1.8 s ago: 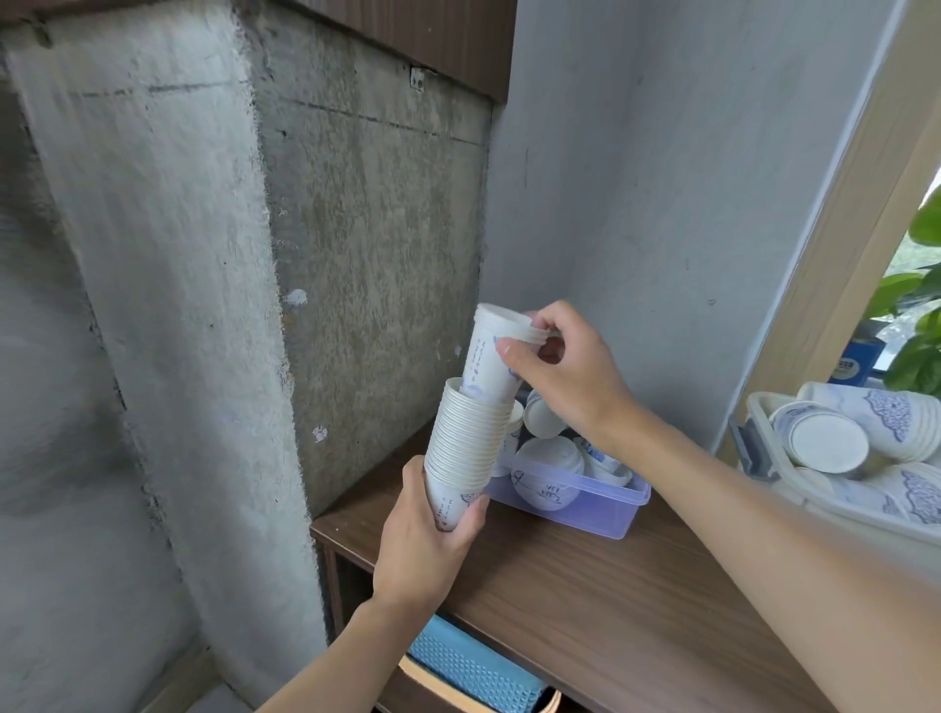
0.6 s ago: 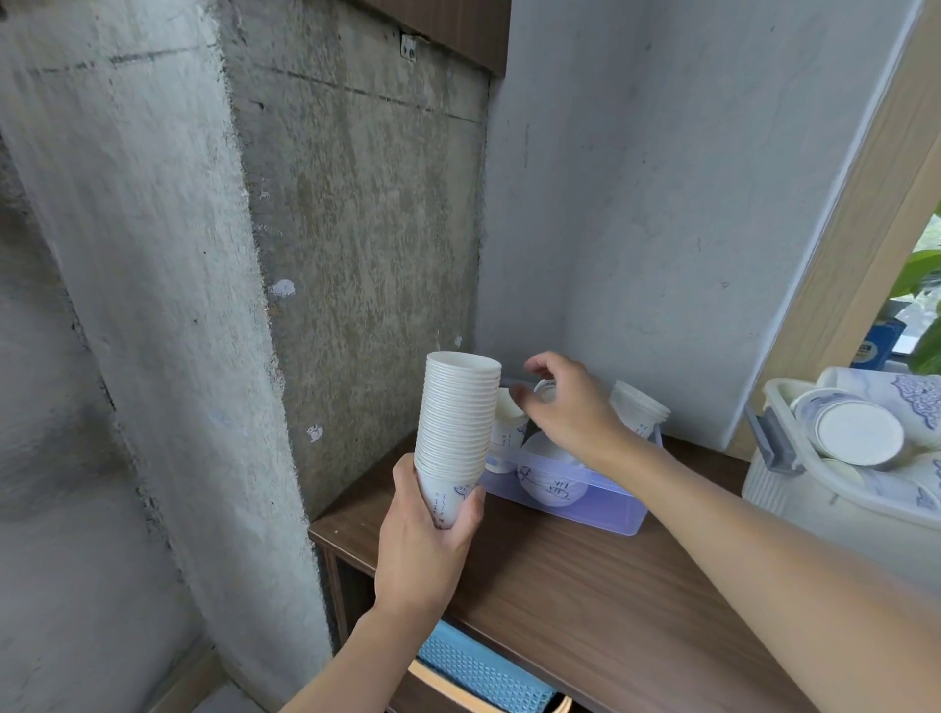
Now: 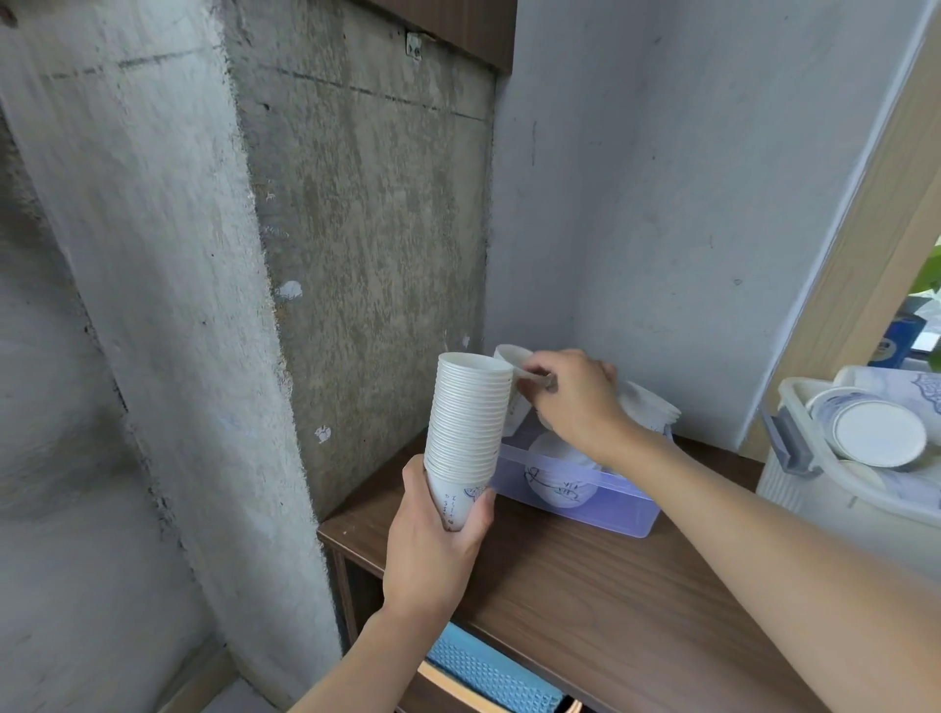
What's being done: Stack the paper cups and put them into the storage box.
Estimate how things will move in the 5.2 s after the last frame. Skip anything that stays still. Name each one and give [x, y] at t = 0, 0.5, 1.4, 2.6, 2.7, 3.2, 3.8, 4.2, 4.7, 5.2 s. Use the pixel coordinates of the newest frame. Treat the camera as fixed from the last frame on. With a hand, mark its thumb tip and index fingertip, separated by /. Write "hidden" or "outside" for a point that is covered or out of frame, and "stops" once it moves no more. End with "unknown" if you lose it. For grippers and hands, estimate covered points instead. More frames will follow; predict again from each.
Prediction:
tall stack of white paper cups: [466, 438] [476, 441] [480, 438] [460, 431] [461, 431] [463, 430] [475, 432] [502, 442] [502, 442] [482, 439]
white paper cup with blue print: [515, 385] [543, 302] hidden hidden hidden hidden hidden hidden hidden hidden
bunch of white plastic lids: [562, 472] [562, 472] [562, 472] [560, 469] [561, 469] [564, 464] [730, 520] [746, 604] [743, 598] [754, 603]
stack of white paper cups with blue lettering: [647, 410] [647, 410] [647, 410] [647, 410] [647, 410] [647, 410] [647, 410] [647, 410] [647, 410] [631, 438]
left hand: [493, 493]/[448, 469] [499, 498]/[455, 466] [501, 504]/[456, 476] [490, 494]/[441, 467] [490, 494]/[440, 466] [490, 493]/[442, 469] [502, 496]/[454, 472] [523, 512]/[473, 481] [525, 513]/[474, 483] [513, 503]/[461, 477]
right hand: [518, 375]/[513, 370] [564, 301]/[561, 295] [513, 359]/[507, 345] [534, 469]/[536, 431] [533, 471]/[533, 433] [538, 461]/[532, 424] [690, 485]/[699, 443] [742, 582]/[739, 525] [701, 550]/[707, 504] [645, 429]/[633, 426]

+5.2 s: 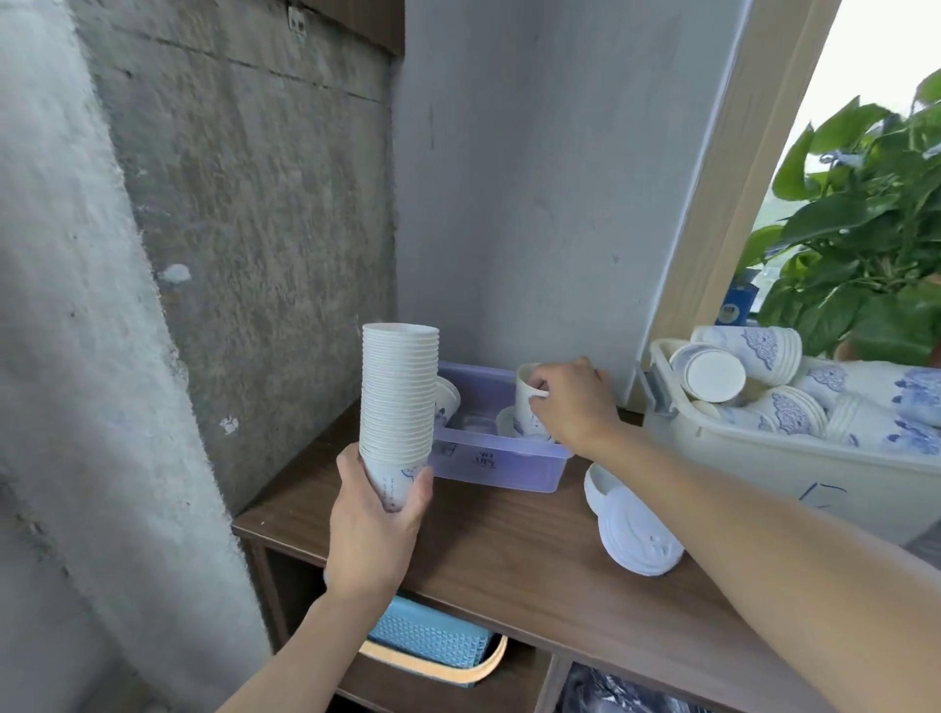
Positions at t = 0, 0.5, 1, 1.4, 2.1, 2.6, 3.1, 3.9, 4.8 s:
tall stack of white paper cups: [397, 413] [401, 414] [401, 414] [401, 415] [404, 413] [469, 424] [501, 346] [553, 338] [545, 361]
bunch of white plastic lids: [509, 423] [510, 422] [511, 421] [511, 420] [583, 418] [726, 526] [734, 589] [744, 574] [744, 574]
stack of white paper cups with blue lettering: [534, 401] [465, 423] [462, 428] [462, 428] [462, 428] hidden hidden [464, 428] [465, 426]
left hand: [430, 470]/[378, 451] [433, 472]/[381, 450] [433, 474]/[381, 451] [433, 475]/[379, 448] [432, 474]/[380, 451] [489, 494]/[440, 465] [510, 425]/[466, 390] [466, 398]/[449, 369] [479, 392]/[457, 382]
right hand: [546, 392]/[536, 391] [460, 414]/[469, 420] [499, 431]/[498, 390] [520, 432]/[494, 402] [573, 431]/[578, 419] [705, 536]/[710, 532] [653, 520]/[670, 510] [518, 368]/[567, 340] [524, 387]/[556, 365]

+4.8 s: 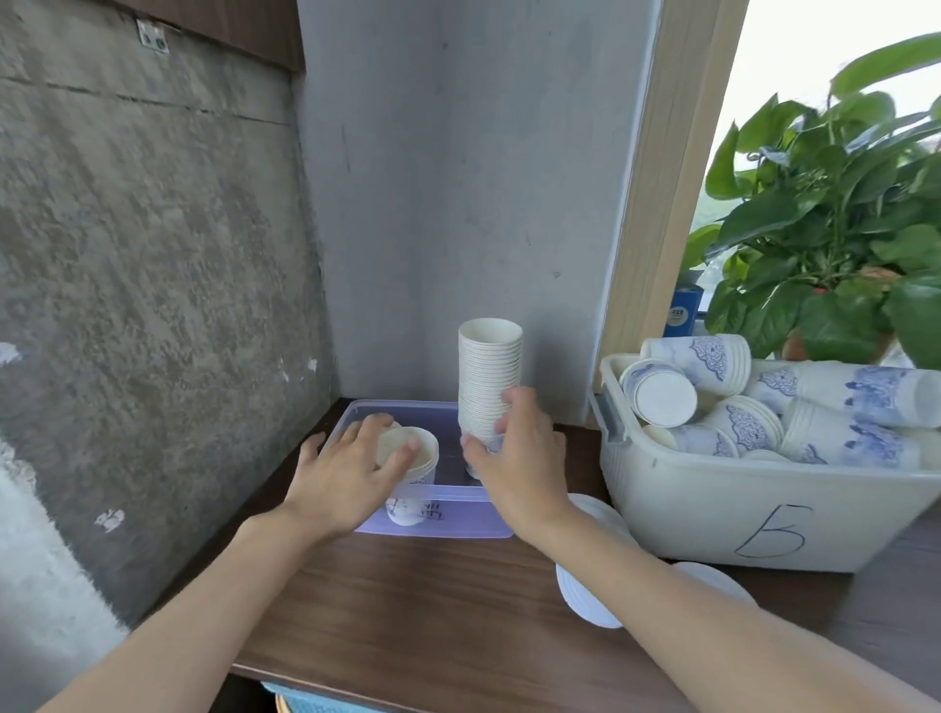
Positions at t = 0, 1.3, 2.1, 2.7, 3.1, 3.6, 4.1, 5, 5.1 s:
stack of white paper cups with blue lettering: [409, 473] [305, 452] [400, 552] [531, 588] [531, 585] [527, 576] [527, 576] [534, 599] [535, 598]
short stack of blue floral paper cups: hidden [366, 459] [443, 443] [557, 563] hidden hidden hidden hidden hidden
short stack of blue-patterned paper cups: [660, 394] [660, 394] [660, 394] [660, 394] [660, 394] [657, 390] [680, 365] [545, 495] [548, 502]
left hand: [417, 439]/[397, 424] [329, 449]/[290, 398] [437, 576]/[398, 507] [584, 623]/[535, 537] [574, 615]/[515, 518] [570, 607]/[511, 515] [565, 604]/[514, 521] [582, 620]/[509, 507] [583, 622]/[505, 505]
right hand: [467, 427]/[500, 398] [368, 437]/[384, 403] [467, 442]/[481, 444] [570, 550]/[567, 532] [537, 568]/[537, 502] [631, 406]/[665, 363] [679, 412]/[737, 381] [548, 539]/[594, 432] [545, 549]/[593, 427]

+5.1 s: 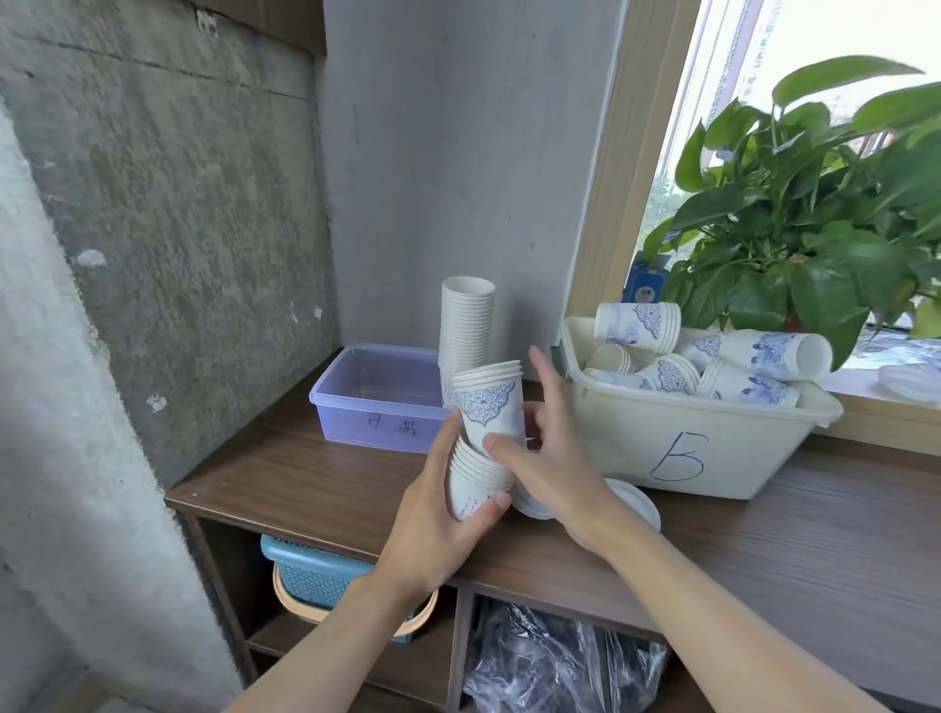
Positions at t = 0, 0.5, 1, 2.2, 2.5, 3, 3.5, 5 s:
stack of white paper cups with blue lettering: [478, 482] [479, 471] [487, 463] [497, 464] [507, 463] [589, 494] [588, 482] [581, 489]
short stack of blue-patterned paper cups: [491, 407] [491, 436] hidden hidden hidden hidden hidden hidden
short stack of blue-patterned paper cups: [640, 325] [640, 325] [629, 322] [536, 373] [520, 415] hidden hidden hidden
short stack of blue floral paper cups: [781, 353] [781, 353] [781, 353] [781, 353] [781, 353] [781, 353] [784, 354] [613, 391]
left hand: [508, 493]/[458, 405] [507, 495]/[458, 409] [511, 492]/[469, 410] [519, 490]/[490, 443] [526, 506]/[492, 446] [606, 536]/[584, 463] stops
right hand: [484, 437]/[527, 349] [480, 436]/[487, 400] [616, 311]/[630, 298] [572, 367]/[573, 355] [548, 419]/[543, 408] [621, 439]/[608, 416] [755, 352]/[800, 317] [606, 436]/[637, 407]

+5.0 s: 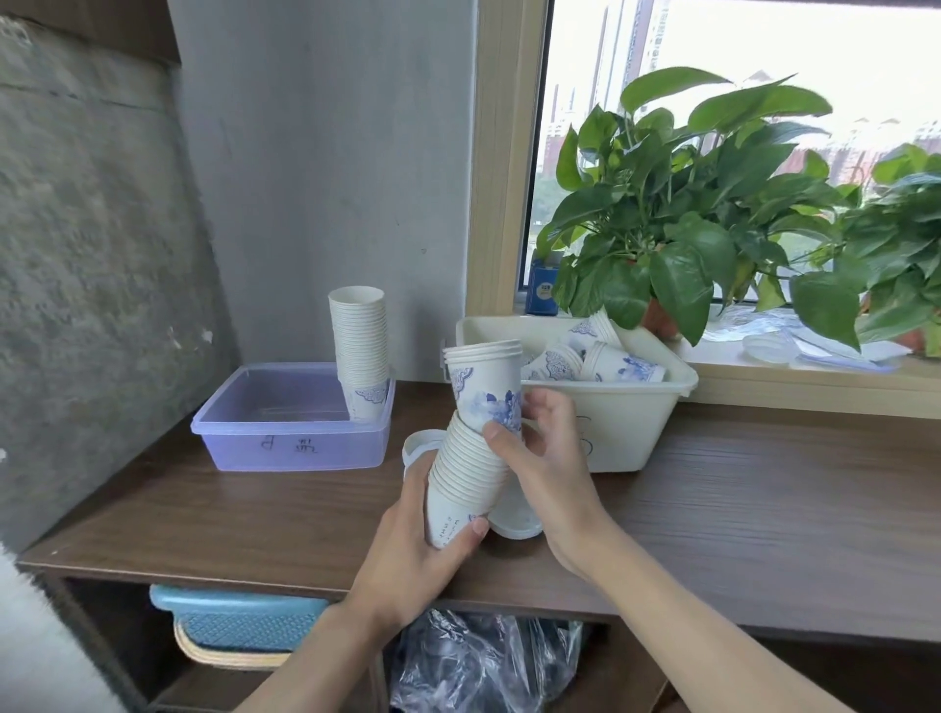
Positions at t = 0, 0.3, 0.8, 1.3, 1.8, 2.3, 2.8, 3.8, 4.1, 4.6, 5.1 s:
stack of white paper cups with blue lettering: [465, 484] [466, 481] [469, 472] [471, 467] [467, 466] [467, 467] [464, 460] stops
short stack of blue floral paper cups: [487, 385] [494, 403] [489, 418] hidden hidden hidden hidden hidden hidden hidden hidden
short stack of blue floral paper cups: [622, 366] [622, 366] [622, 366] [607, 356] [608, 351] [531, 349] [476, 395] hidden hidden hidden hidden
white paper cups with blue ornament: [556, 363] [556, 363] [556, 363] [556, 363] [556, 363] [556, 363] [556, 363] [556, 363] [554, 351] [518, 296] [485, 365]
right hand: [480, 430]/[510, 398] [483, 421]/[527, 364] [485, 416]/[483, 392] [580, 366]/[584, 329] [599, 369]/[603, 331] [525, 337]/[560, 310] [478, 376]/[479, 358] [547, 362]/[566, 327] [572, 353]/[581, 356] [543, 298]/[548, 292] [499, 343]/[493, 351]

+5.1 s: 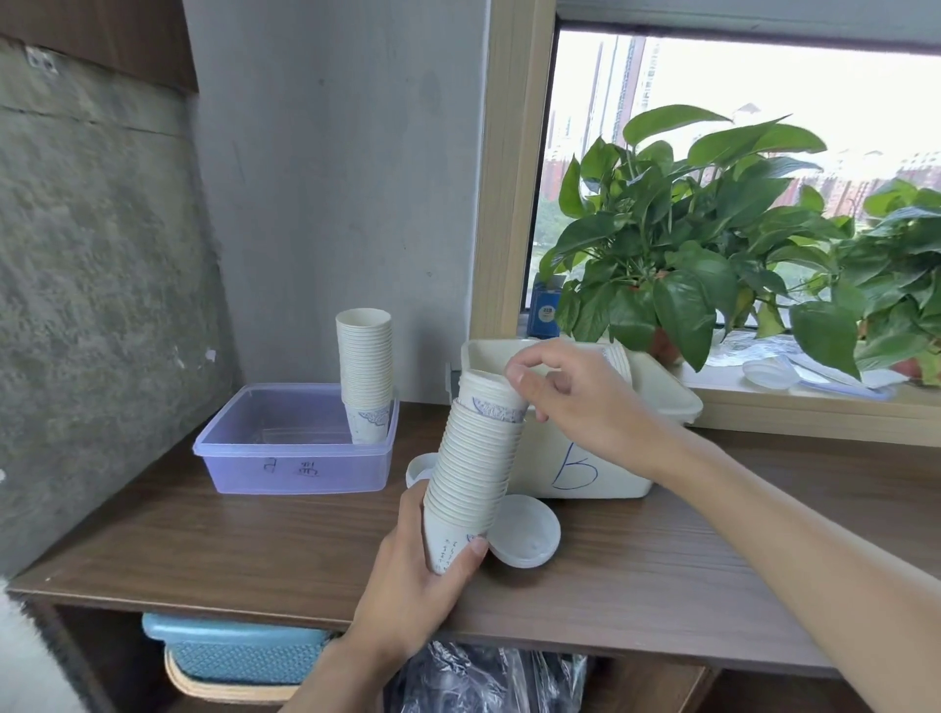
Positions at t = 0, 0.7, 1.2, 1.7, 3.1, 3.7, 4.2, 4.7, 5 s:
stack of white paper cups with blue lettering: [469, 485] [459, 471] [463, 474] [467, 470] [460, 468] [458, 470] [449, 462] [280, 408] [237, 338]
white paper cup with blue print: [519, 394] [524, 392] [520, 347] [490, 386] hidden hidden hidden hidden hidden
white paper cups with blue ornament: [510, 377] [510, 377] hidden hidden [525, 367] [495, 348] [455, 379] hidden hidden
left hand: [486, 541]/[449, 480] [472, 532]/[432, 473] [478, 536]/[439, 483] [482, 538]/[442, 480] [474, 532]/[436, 479] [476, 534]/[435, 478] [475, 536]/[425, 474] [334, 468]/[284, 434] [294, 378]/[239, 354]
right hand: [509, 370]/[503, 378] [530, 388]/[545, 359] [549, 338]/[544, 318] [513, 353]/[496, 361] [529, 367]/[536, 366] [515, 326]/[522, 345] [472, 364]/[452, 366] [354, 440]/[362, 408] [324, 531]/[337, 488]

